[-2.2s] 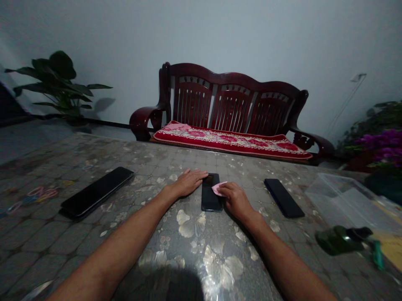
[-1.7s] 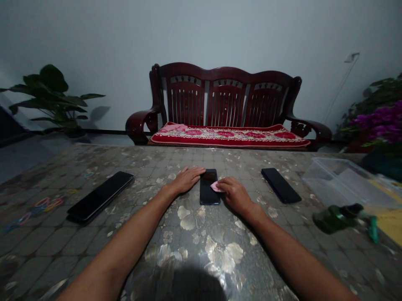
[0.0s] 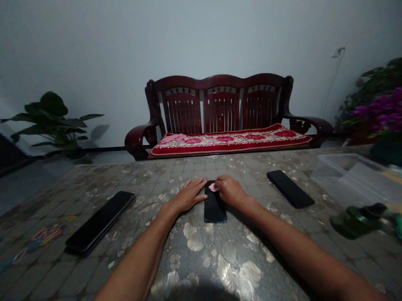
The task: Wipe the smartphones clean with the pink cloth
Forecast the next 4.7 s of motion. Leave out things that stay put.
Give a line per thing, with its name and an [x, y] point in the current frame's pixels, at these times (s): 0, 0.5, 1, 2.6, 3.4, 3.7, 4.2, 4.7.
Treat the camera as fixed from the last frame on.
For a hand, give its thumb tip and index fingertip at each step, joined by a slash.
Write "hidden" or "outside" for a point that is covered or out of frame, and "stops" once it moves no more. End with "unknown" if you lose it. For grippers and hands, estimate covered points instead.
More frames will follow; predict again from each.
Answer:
small pink cloth: [214, 187] [211, 192] [217, 200] [227, 196] [231, 185] [232, 181] [223, 181] [220, 186]
left hand: [206, 196]/[207, 183] [206, 196]/[208, 183] [207, 197]/[207, 183] [221, 198]/[213, 194] [216, 215]/[215, 193] [210, 205]/[217, 195] [207, 204]/[217, 200] [208, 203]/[215, 196]
right hand: [219, 188]/[214, 190] [217, 192]/[212, 195] [221, 200]/[218, 206] [228, 201]/[223, 205] unknown

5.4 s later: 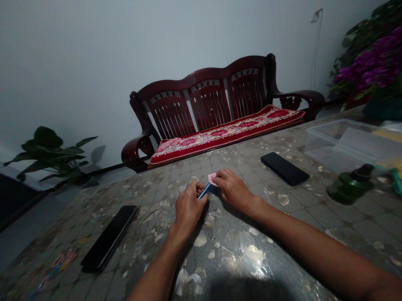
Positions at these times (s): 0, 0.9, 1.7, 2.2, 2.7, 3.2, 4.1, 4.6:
smartphone with iridescent blue back: [202, 196] [200, 200] [201, 199] [201, 197] [205, 193] [209, 186] [204, 183] [204, 184]
small pink cloth: [212, 179] [210, 178] [206, 184] [209, 179] [222, 176] [222, 179] [216, 165] [218, 163]
left hand: [204, 194]/[203, 192] [201, 197]/[200, 197] [200, 196]/[198, 198] [200, 195]/[198, 197] [200, 195]/[200, 193] [208, 185]/[206, 186] [202, 178]/[201, 177] [197, 174]/[196, 173]
right hand: [218, 185]/[210, 182] [216, 185]/[207, 183] [210, 190]/[203, 187] [216, 186]/[206, 181] [224, 178]/[216, 178] [224, 180]/[214, 177] [224, 172]/[209, 164] [224, 166]/[212, 158]

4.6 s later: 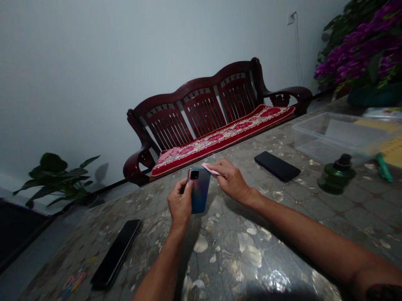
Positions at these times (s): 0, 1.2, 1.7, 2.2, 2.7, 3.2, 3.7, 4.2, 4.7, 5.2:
smartphone with iridescent blue back: [199, 191] [197, 195] [193, 192] [199, 198] [211, 201] [210, 208] [210, 209] [213, 211] stops
small pink cloth: [210, 169] [203, 186] [202, 194] [207, 191] [210, 189] [210, 196] [211, 195] [210, 200] [211, 188] [209, 188]
left hand: [191, 182]/[191, 181] [189, 182]/[191, 182] [185, 177]/[190, 181] [192, 184]/[191, 189] [206, 190]/[202, 195] [208, 198]/[206, 200] [206, 213]/[206, 206] [217, 236]/[217, 217] [221, 237]/[218, 220] unknown
right hand: [216, 172]/[203, 165] [213, 190]/[197, 189] [213, 195]/[198, 198] [213, 192]/[204, 195] [212, 194]/[208, 194] [214, 198]/[211, 199] [217, 199]/[212, 200] [215, 204]/[210, 208] [212, 189]/[212, 193] [211, 190]/[209, 193]

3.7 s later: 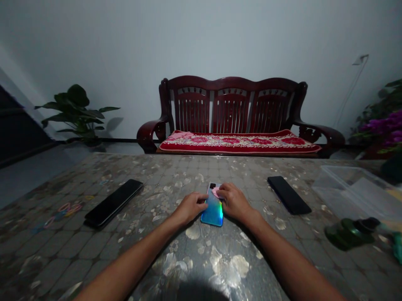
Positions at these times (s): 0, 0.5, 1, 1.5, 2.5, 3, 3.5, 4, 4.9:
left hand: [208, 206]/[210, 200] [209, 231]/[215, 215] [214, 234]/[216, 218] unknown
right hand: [220, 198]/[215, 197] [218, 203]/[212, 203] [218, 187]/[217, 191] [218, 188]/[214, 189] [215, 199]/[210, 202] [217, 200]/[213, 204] [222, 197]/[218, 201] [214, 195]/[210, 197] [218, 199]/[213, 202]

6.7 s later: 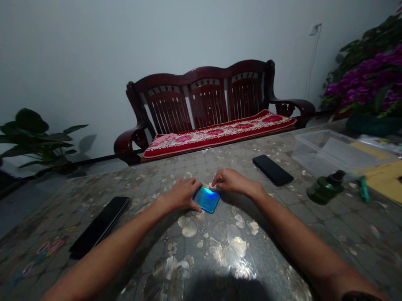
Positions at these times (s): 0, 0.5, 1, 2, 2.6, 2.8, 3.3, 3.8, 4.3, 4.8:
smartphone with iridescent blue back: [202, 196] [196, 193] [196, 193] [201, 196] [202, 198] [202, 195] [200, 193] [197, 192] [195, 191] [202, 198]
small pink cloth: [213, 186] [207, 181] [207, 179] [205, 178] [209, 171] [211, 173] [206, 189] [204, 172] [206, 169] [210, 172]
left hand: [200, 211]/[201, 189] [205, 197]/[191, 192] [203, 197]/[192, 191] [207, 202]/[195, 194] [201, 199]/[195, 196] [206, 206]/[197, 195] [201, 202]/[200, 193] [193, 194]/[197, 193] [192, 191]/[196, 191] [197, 191]/[203, 194]
right hand: [219, 186]/[211, 188] [210, 185]/[207, 186] [210, 182]/[208, 185] [208, 180]/[204, 181] [213, 175]/[207, 174] [215, 176]/[209, 175] [210, 186]/[204, 187] [206, 177]/[200, 177] [209, 172]/[204, 172] [213, 174]/[208, 173]

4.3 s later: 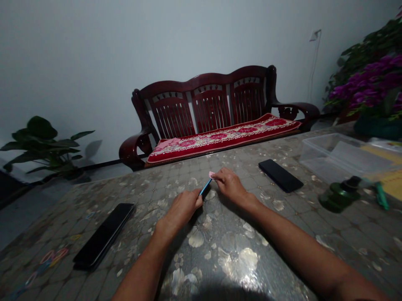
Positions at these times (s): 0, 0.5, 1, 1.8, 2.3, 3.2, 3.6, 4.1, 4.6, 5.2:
smartphone with iridescent blue back: [202, 197] [209, 205] [211, 208] [209, 203] [214, 207] stops
small pink cloth: [212, 175] [216, 178] [219, 182] [216, 181] [214, 184] [213, 185] [212, 185] [209, 201] [209, 194] [210, 192]
left hand: [198, 198]/[203, 198] [203, 198]/[209, 200] [208, 206]/[211, 199] [205, 203]/[201, 189] [205, 207]/[206, 194] [205, 207]/[207, 207] [195, 199]/[206, 190] stops
right hand: [215, 178]/[210, 178] [219, 179]/[214, 178] [220, 183]/[215, 183] [218, 181]/[214, 181] [216, 187]/[213, 190] [214, 188]/[212, 191] [214, 189]/[210, 190] [216, 202]/[211, 208] [213, 198]/[210, 202] [214, 197]/[209, 198]

